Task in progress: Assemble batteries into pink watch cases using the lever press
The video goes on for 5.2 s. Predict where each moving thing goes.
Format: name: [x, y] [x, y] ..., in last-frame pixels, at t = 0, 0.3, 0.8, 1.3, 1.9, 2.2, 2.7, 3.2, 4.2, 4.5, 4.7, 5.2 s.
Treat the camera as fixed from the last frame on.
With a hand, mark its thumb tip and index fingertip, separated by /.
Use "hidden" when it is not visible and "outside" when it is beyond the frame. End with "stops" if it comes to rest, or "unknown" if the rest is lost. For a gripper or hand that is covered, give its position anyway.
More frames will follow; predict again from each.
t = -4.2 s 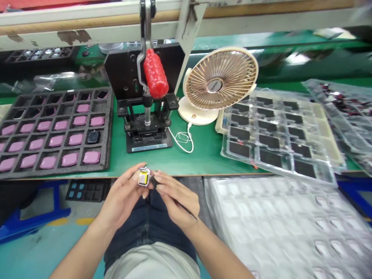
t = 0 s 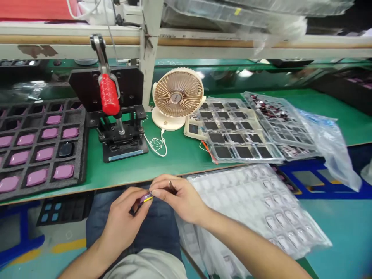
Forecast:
pink watch case with battery: [145, 198] [141, 198] [137, 197] [144, 198] [172, 218] [165, 217] [162, 205] [137, 199] [137, 197] [134, 194] [133, 198] [133, 207]
black tweezers: [171, 188] [167, 190] [156, 214] [163, 226] [204, 234] [294, 231] [226, 219] [172, 205] [161, 226] [148, 228] [153, 219] [150, 225]
watch back cover: hidden hidden hidden hidden hidden hidden [204, 208] [147, 197] hidden hidden hidden hidden
left hand: [148, 199]/[151, 196] [146, 198]/[148, 196] [141, 197]/[146, 191] [148, 201]/[146, 195] [180, 220]/[171, 204] [172, 223]/[164, 208] [161, 199]/[164, 191] [134, 199]/[137, 188] [134, 205]/[132, 188] [131, 202]/[130, 188] [127, 198]/[127, 188] [131, 205]/[135, 201]
right hand: [153, 191]/[150, 192] [148, 192]/[145, 193] [149, 199]/[139, 190] [148, 214]/[144, 193] [204, 224]/[202, 212] [280, 225]/[286, 226] [215, 205]/[212, 208] [152, 202]/[147, 199] [143, 207]/[139, 203] [142, 207]/[134, 201] [135, 207]/[137, 195] [136, 212]/[135, 210]

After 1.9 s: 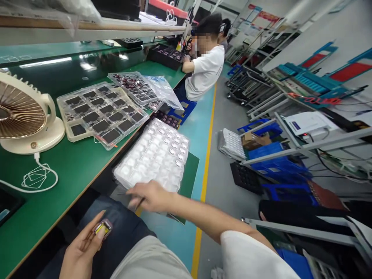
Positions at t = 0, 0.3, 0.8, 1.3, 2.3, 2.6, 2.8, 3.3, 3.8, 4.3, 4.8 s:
pink watch case with battery: [103, 229] [96, 236] [77, 237] outside outside outside outside outside outside outside outside
black tweezers: [139, 204] [177, 149] [140, 182] [86, 226] [63, 277] outside [56, 278] outside [37, 256] outside hidden
watch back cover: hidden hidden [125, 189] [50, 253] hidden hidden hidden hidden hidden hidden hidden
left hand: [106, 225]/[102, 213] [100, 238]/[97, 225] [68, 236]/[77, 217] outside/[15, 270] outside/[6, 278] outside outside outside outside outside outside
right hand: [137, 197]/[132, 189] [172, 151]/[174, 149] [128, 181]/[132, 181] [53, 255]/[59, 250] outside [42, 278]/outside outside/[17, 278] outside outside outside unknown

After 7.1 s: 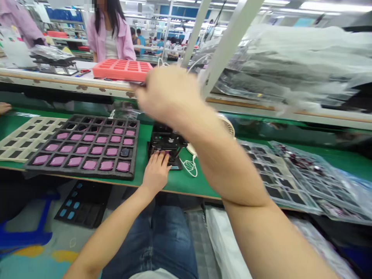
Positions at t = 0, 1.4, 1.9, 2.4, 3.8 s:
pink watch case with battery: hidden hidden [109, 139] [175, 195] [173, 195]
black tweezers: hidden [239, 177] [225, 187] [206, 212] [201, 216]

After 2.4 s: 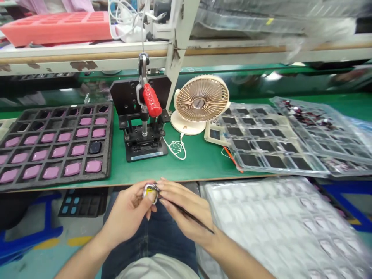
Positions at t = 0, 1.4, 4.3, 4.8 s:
black tweezers: [187, 214] [184, 213] [300, 137] [311, 133]
right hand: [166, 202]/[160, 195] [163, 201]/[157, 196] [286, 147]/[298, 146] [290, 144]/[300, 144]

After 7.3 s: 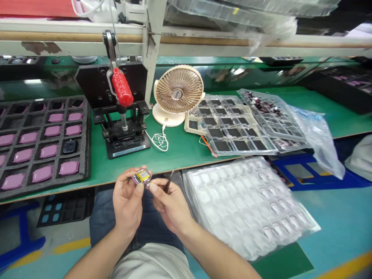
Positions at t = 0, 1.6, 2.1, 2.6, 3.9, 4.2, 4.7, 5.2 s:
pink watch case with battery: [142, 177] [164, 201] [169, 208] [133, 207] [125, 194] [127, 191] [122, 189] [125, 184]
black tweezers: [169, 182] [302, 211] hidden hidden [142, 215] [142, 209] [127, 199] hidden
left hand: [142, 183]/[136, 175] [170, 201]/[163, 184] [182, 230]/[176, 202] [138, 218]/[138, 196] [129, 203]/[123, 184] [132, 199]/[125, 182] [121, 188]/[120, 180] [124, 187]/[120, 175]
right hand: [152, 186]/[150, 184] [292, 207]/[298, 209] unknown

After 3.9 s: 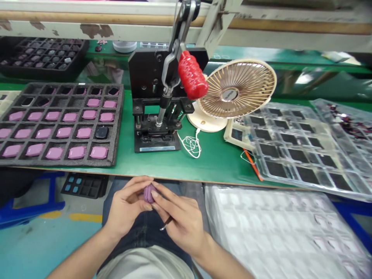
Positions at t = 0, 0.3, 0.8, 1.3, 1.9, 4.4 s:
pink watch case with battery: [149, 194] [151, 191] [146, 187] [150, 183] [156, 152] [143, 128]
black tweezers: [166, 223] [166, 216] [148, 199] hidden hidden [18, 49]
left hand: [152, 205]/[148, 182] [156, 202]/[150, 181] [146, 186]/[145, 177] [149, 186]/[146, 172] [152, 156]/[158, 152] [156, 144]/[160, 132]
right hand: [158, 203]/[150, 193] [161, 199]/[151, 190] [148, 193]/[148, 193] [152, 188]/[157, 199] [213, 123]/[206, 107] [18, 40]/[50, 55]

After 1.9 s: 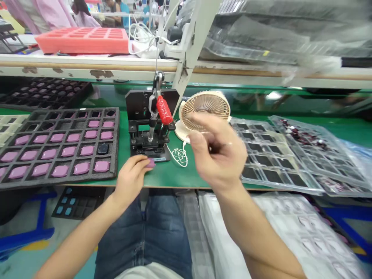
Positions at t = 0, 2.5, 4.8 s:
pink watch case with battery: [149, 164] [138, 143] hidden
black foam tray of pink cases: [61, 146] [61, 146] [68, 153]
left hand: [146, 167]/[150, 163] [150, 157]/[152, 147] outside
right hand: [181, 140]/[178, 129] [58, 91]/[74, 96] [95, 154]/[104, 163]

